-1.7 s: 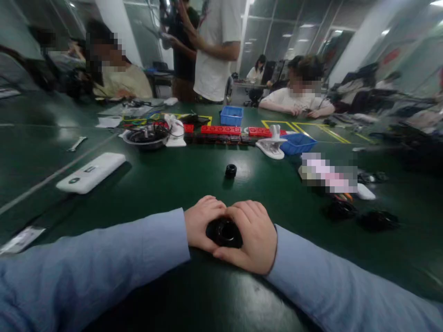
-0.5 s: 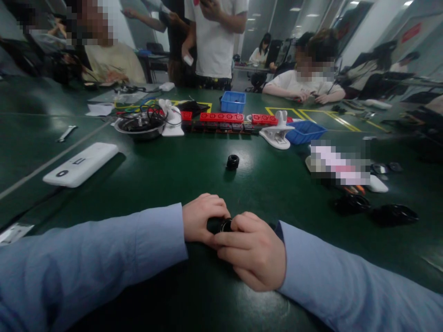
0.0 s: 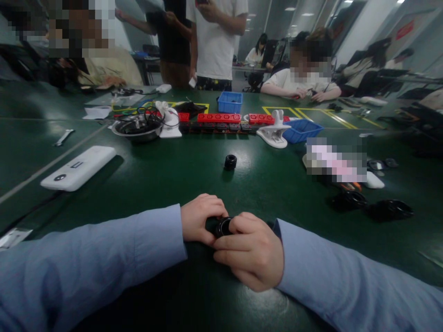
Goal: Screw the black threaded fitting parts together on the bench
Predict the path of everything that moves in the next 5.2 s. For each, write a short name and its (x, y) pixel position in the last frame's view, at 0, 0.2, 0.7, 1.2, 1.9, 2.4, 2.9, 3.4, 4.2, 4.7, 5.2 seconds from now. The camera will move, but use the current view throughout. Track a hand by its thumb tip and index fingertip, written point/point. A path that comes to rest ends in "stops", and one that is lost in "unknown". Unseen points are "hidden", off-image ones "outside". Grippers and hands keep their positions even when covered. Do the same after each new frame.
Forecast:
black threaded fitting with nut: (221, 227) (219, 227) (225, 230) (223, 233) (219, 228) (220, 226) (224, 230) (222, 233) (227, 230) (230, 233) (233, 231)
left hand: (223, 245)/(223, 226) (226, 245)/(222, 226) (227, 248)/(219, 225) (228, 250)/(221, 224) (230, 248)/(221, 227) (226, 242)/(222, 226) (228, 249)/(223, 224) (229, 248)/(220, 226) (222, 246)/(230, 204) (224, 244)/(245, 239) (232, 254)/(242, 229)
right hand: (230, 264)/(216, 262) (228, 256)/(212, 239) (210, 242)/(224, 219) (222, 242)/(214, 224) (231, 250)/(209, 241) (223, 251)/(225, 259) (211, 248)/(218, 215) (221, 242)/(211, 230) (251, 216)/(242, 209) (228, 255)/(217, 223) unknown

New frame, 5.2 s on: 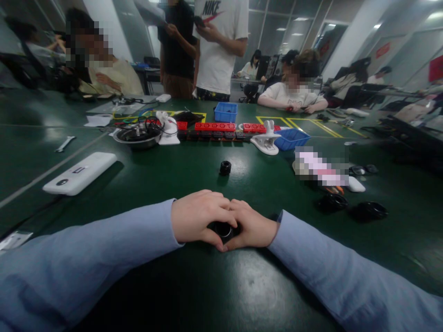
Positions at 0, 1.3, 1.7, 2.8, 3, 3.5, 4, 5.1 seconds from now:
left hand: (225, 250)/(235, 228) (225, 249)/(247, 227) (219, 239)/(238, 228) (238, 243)/(213, 220) (238, 238)/(213, 218) (233, 257)/(231, 213) (219, 243)/(232, 221) (245, 249)/(215, 219)

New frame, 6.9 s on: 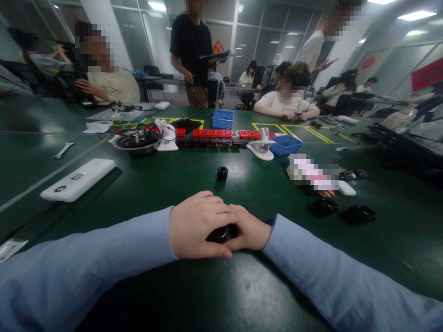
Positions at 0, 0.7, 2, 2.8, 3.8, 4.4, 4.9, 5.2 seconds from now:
left hand: (234, 258)/(237, 224) (216, 244)/(226, 227) (219, 253)/(238, 228) (217, 246)/(227, 225) (222, 256)/(238, 228) (212, 239)/(230, 229) (215, 244)/(227, 225) (219, 248)/(219, 223)

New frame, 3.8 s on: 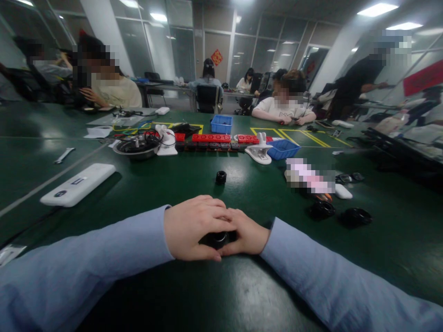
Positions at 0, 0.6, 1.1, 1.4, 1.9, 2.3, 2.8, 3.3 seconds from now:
left hand: (221, 260)/(236, 231) (211, 243)/(229, 232) (214, 247)/(225, 229) (218, 252)/(218, 227) (231, 252)/(211, 225) (236, 259)/(228, 222) (213, 244)/(229, 230) (222, 252)/(217, 227)

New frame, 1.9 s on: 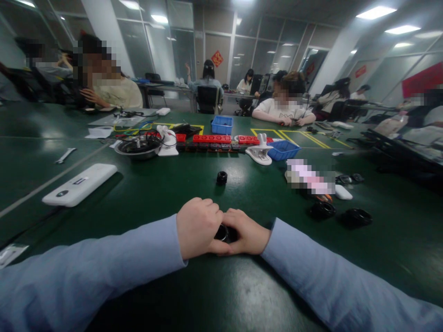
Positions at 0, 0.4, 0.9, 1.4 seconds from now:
left hand: (232, 252)/(212, 226) (238, 259)/(229, 222) (214, 244)/(231, 230) (224, 253)/(218, 228)

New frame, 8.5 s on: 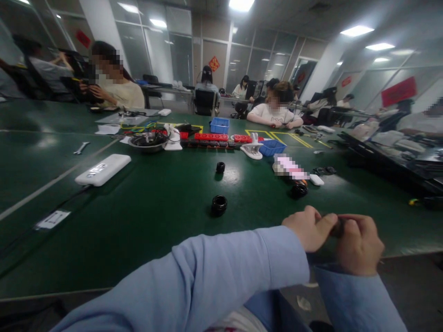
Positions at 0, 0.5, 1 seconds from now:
black threaded ring nut: (337, 227) (321, 220) hidden
left hand: (333, 215)/(325, 229) (333, 219)/(316, 222) (322, 220)/(321, 231)
right hand: (345, 225)/(337, 220) (335, 221)/(324, 220) (330, 222)/(325, 222)

